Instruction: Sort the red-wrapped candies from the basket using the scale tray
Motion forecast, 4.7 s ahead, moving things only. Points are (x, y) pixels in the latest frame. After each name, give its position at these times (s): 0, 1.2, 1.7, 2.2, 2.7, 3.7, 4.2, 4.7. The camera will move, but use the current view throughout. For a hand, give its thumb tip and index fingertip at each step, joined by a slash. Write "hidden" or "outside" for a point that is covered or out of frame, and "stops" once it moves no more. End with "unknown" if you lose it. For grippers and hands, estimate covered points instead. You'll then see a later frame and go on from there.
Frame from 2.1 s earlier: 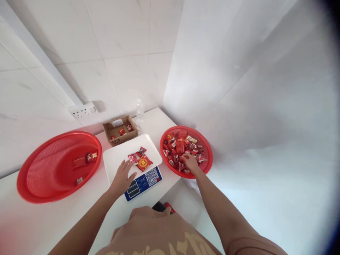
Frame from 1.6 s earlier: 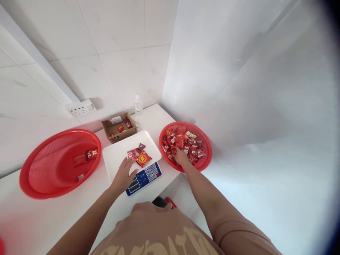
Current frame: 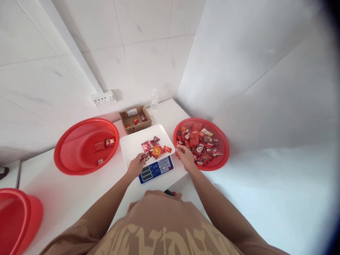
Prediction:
red and white square candy packet: (146, 147) (140, 143) hidden hidden hidden hidden hidden hidden
left hand: (144, 160)/(145, 154) (145, 142)/(143, 144) (146, 165)/(149, 164) (153, 154)/(153, 148) (145, 161)/(139, 145) (124, 150)/(119, 142) (155, 153)/(162, 145) (146, 150)/(149, 148)
right hand: (176, 148)/(176, 147) (191, 155)/(190, 155) (191, 156)/(190, 155) (184, 154)/(183, 154) (174, 154)/(170, 157) (198, 152)/(197, 155) stops

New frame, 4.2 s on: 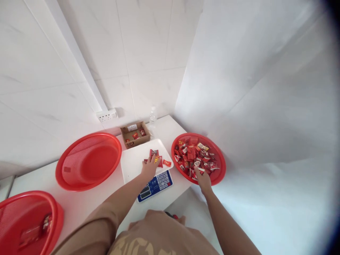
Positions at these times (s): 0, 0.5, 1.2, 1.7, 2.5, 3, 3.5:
red packet with yellow round emblem: (157, 161) (157, 161) (158, 161) (158, 158) (144, 152) (139, 162) hidden
small dark red candy packet: (155, 152) (155, 152) (155, 152) (153, 152) (147, 149) (137, 150) (99, 155)
left hand: (154, 167)/(161, 158) (145, 163)/(148, 162) (160, 168)/(163, 155) (158, 164)/(158, 158) (144, 154)/(145, 154) (137, 155)/(139, 155) (109, 155)/(101, 152)

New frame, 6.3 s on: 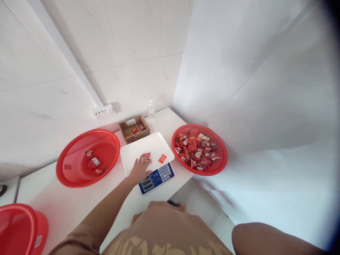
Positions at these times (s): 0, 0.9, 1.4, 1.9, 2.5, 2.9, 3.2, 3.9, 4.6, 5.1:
large red cracker packet: hidden hidden hidden hidden (191, 155) (174, 151) (162, 158) (136, 165) (134, 164) (129, 161)
left hand: (150, 170)/(151, 161) (150, 168)/(151, 159) (151, 167)/(152, 159) (151, 170)/(152, 162) (146, 175)/(148, 165) (147, 175)/(148, 164) (156, 171)/(154, 157) (134, 166)/(136, 162) (129, 164)/(132, 161) (125, 163)/(125, 159)

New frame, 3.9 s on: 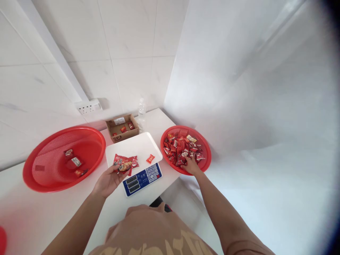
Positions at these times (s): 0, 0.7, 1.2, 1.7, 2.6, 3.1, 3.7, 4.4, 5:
large red cracker packet: (123, 165) (120, 164) (114, 161) (116, 162) (113, 166) (115, 166) (115, 167) (118, 170) (113, 178)
small red candy with white label: hidden hidden hidden hidden hidden hidden hidden (178, 150) (152, 148)
left hand: (120, 166)/(122, 162) (115, 164)/(118, 161) (111, 163)/(111, 158) (111, 163)/(113, 159) (109, 166)/(111, 162) (111, 165)/(113, 161) (106, 162)/(115, 158) (113, 164)/(120, 160) (108, 171)/(117, 167)
right hand: (181, 166)/(184, 155) (185, 157)/(185, 155) (183, 154)/(186, 148) (182, 151)/(182, 149) (144, 157)/(144, 148) (146, 159)/(144, 148) (180, 153)/(185, 147) (177, 148)/(177, 147) (150, 145)/(152, 144)

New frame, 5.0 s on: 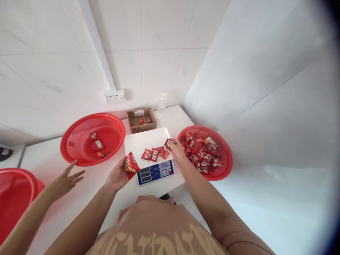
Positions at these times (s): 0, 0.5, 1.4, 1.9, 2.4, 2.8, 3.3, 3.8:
large red cracker packet: (131, 165) (135, 167) (134, 169) (135, 169) (144, 171) (170, 169) (187, 164) (201, 159)
small red candy with white label: (169, 144) (155, 156) (153, 153) stops
small maroon candy: hidden (161, 169) (166, 156) (164, 156) (161, 156) (159, 152) stops
left hand: (127, 158)/(135, 155) (132, 158)/(140, 157) (132, 160)/(139, 160) (133, 160)/(139, 160) (143, 163)/(146, 161) (156, 165)/(159, 154) (155, 154)/(156, 146) (158, 165)/(159, 154)
right hand: (167, 140)/(170, 140) (155, 163)/(154, 156) (164, 157)/(164, 149) (165, 157)/(163, 155) (157, 162)/(155, 158) (172, 161)/(170, 159) unknown

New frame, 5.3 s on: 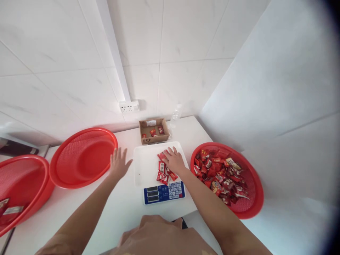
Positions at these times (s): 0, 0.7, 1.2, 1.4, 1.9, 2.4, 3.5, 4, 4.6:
red and white square candy packet: (163, 178) (163, 178) (163, 178) (161, 182) (121, 160) (115, 169) stops
small orange-red candy: (173, 176) (173, 176) (173, 176) (173, 176) (173, 176) (173, 176) (174, 168) hidden hidden
plain red flat candy packet: (163, 157) (167, 156) (167, 156) (167, 156) (167, 156) (167, 156) (167, 159) (141, 163) (104, 167)
small red candy with white label: (161, 167) (161, 167) (160, 164) (159, 163) (127, 156) (125, 159) (125, 159) hidden hidden
left hand: (132, 158)/(126, 149) (131, 174)/(127, 162) (168, 180)/(169, 165) (162, 175)/(164, 166) (125, 158)/(125, 153) (163, 176)/(170, 161) (169, 164)/(173, 164) unknown
right hand: (164, 158)/(163, 152) (187, 177)/(187, 170) (199, 191)/(200, 184) (200, 191)/(201, 184) (199, 191)/(200, 184) (200, 191)/(201, 185) (200, 191)/(200, 185) (202, 190)/(204, 182) (214, 194)/(227, 180)

